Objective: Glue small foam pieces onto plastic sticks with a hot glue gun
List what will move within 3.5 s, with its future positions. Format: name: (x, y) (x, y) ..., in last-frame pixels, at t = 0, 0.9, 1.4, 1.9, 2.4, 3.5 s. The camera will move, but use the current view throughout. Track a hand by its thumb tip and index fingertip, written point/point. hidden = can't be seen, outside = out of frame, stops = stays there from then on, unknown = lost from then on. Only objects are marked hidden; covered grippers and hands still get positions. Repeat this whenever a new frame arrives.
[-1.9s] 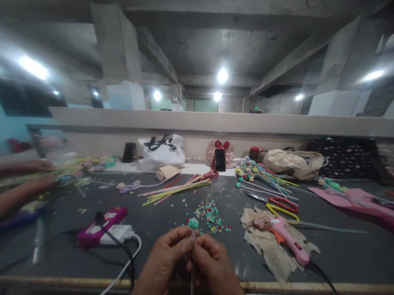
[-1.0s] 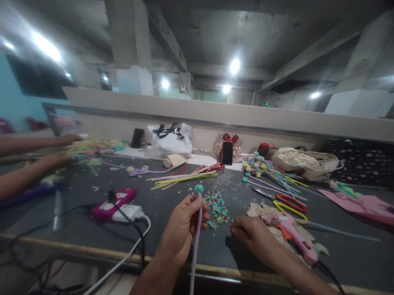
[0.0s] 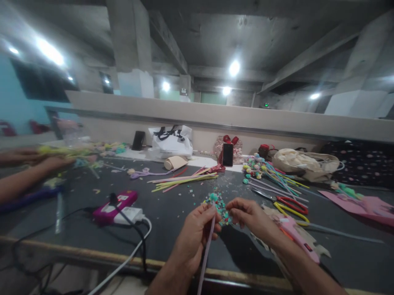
pale pink plastic stick with teal foam tip: (209, 242) (218, 244) (218, 241) (225, 239) (227, 241) (269, 238)
pink hot glue gun: (294, 231) (294, 231) (288, 227) (290, 229) (293, 216) (328, 205)
left hand: (216, 208)/(218, 216) (226, 215)/(227, 223) (226, 215)/(227, 224) (233, 221)/(232, 230) (235, 222)/(234, 233) (274, 213)/(271, 221)
right hand: (231, 211)/(227, 213) (243, 240)/(232, 233) (293, 224)/(285, 223) (292, 234)/(298, 244) (296, 222)/(291, 224) (323, 213)/(317, 210)

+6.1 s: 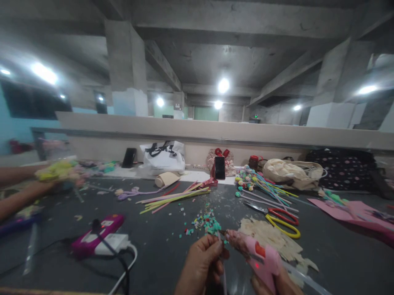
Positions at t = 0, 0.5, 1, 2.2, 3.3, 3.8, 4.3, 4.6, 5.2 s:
pale pink plastic stick with teal foam tip: (223, 264) (223, 263) (218, 263) (210, 272) (217, 270) (215, 268) (216, 273) stops
small teal foam piece: hidden hidden hidden hidden (219, 243) (218, 242) (222, 250) stops
left hand: (224, 240)/(224, 252) (224, 241)/(222, 251) (217, 236)/(220, 250) (213, 237)/(214, 249) (218, 239)/(220, 256) (216, 236)/(218, 255) (222, 248)/(221, 263) (223, 248)/(223, 260) (224, 248)/(223, 274)

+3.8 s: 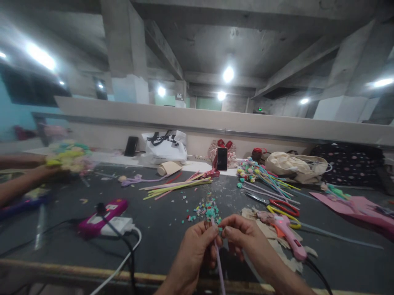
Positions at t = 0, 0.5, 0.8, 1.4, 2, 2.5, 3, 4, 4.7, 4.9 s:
pale pink plastic stick with teal foam tip: (217, 252) (218, 258) (220, 260) (219, 258) (220, 259) (220, 260) (221, 263) (219, 258) (216, 246) (218, 246)
small teal foam piece: (220, 229) (225, 237) (225, 238) (226, 238) (231, 230) (230, 229) hidden hidden hidden hidden
left hand: (218, 223)/(220, 241) (224, 234)/(223, 248) (226, 234)/(225, 245) (226, 235)/(225, 258) (229, 242)/(228, 257) (229, 244)/(225, 265) (230, 248)/(226, 267) (227, 239)/(224, 255) (218, 232)/(222, 242) (218, 233)/(221, 242)
right hand: (223, 231)/(221, 230) (225, 238)/(228, 244) (225, 237)/(226, 242) (230, 240)/(229, 244) (237, 231)/(235, 234) (235, 235)/(233, 238) (234, 234)/(233, 239) (244, 233)/(236, 232) (234, 261)/(228, 261) (233, 264)/(227, 262)

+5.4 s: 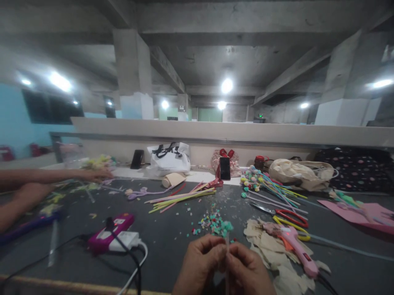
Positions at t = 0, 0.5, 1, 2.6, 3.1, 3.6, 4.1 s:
pale pink plastic stick with teal foam tip: (227, 259) (236, 257) (236, 258) (234, 270) (234, 265) (233, 264) (281, 269)
pink hot glue gun: (295, 243) (295, 243) (295, 243) (295, 243) (292, 236) (300, 218) (308, 219)
left hand: (226, 247)/(225, 252) (222, 238)/(225, 256) (229, 247)/(225, 261) (235, 252)/(232, 260) (238, 248)/(232, 261) (238, 248)/(233, 260) (279, 249)/(282, 245)
right hand: (226, 255)/(224, 267) (233, 249)/(232, 260) (234, 251)/(232, 261) (257, 263)/(253, 268) (290, 242)/(298, 251) (302, 223)/(306, 232) (309, 227)/(311, 232)

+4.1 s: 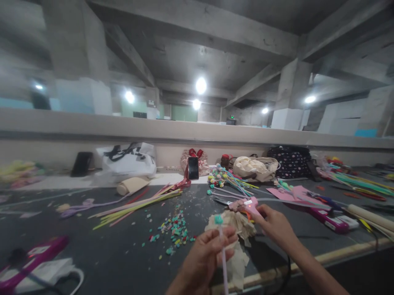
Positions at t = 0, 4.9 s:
pale pink plastic stick with teal foam tip: (223, 256) (177, 263)
left hand: (223, 238)/(228, 234) (179, 244)/(180, 259)

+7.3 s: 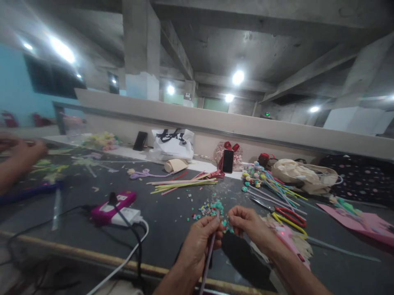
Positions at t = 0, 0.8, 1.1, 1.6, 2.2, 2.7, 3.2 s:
pale pink plastic stick with teal foam tip: (211, 248) (211, 249) (211, 250) (213, 252) (214, 257) (216, 258) (235, 258)
small green foam piece: (228, 219) (222, 217) (221, 220) (225, 224) (229, 228) (230, 235) hidden
left hand: (221, 218)/(222, 225) (222, 218)/(223, 223) (223, 219)/(222, 227) (225, 226)/(224, 237) (227, 229)/(228, 242) (229, 235)/(229, 246) (237, 261)/(237, 268)
right hand: (228, 218)/(229, 222) (225, 220)/(223, 222) (223, 222)/(224, 223) (226, 227)/(230, 234) (233, 229)/(230, 229) (235, 237)/(235, 244) (251, 243)/(252, 250)

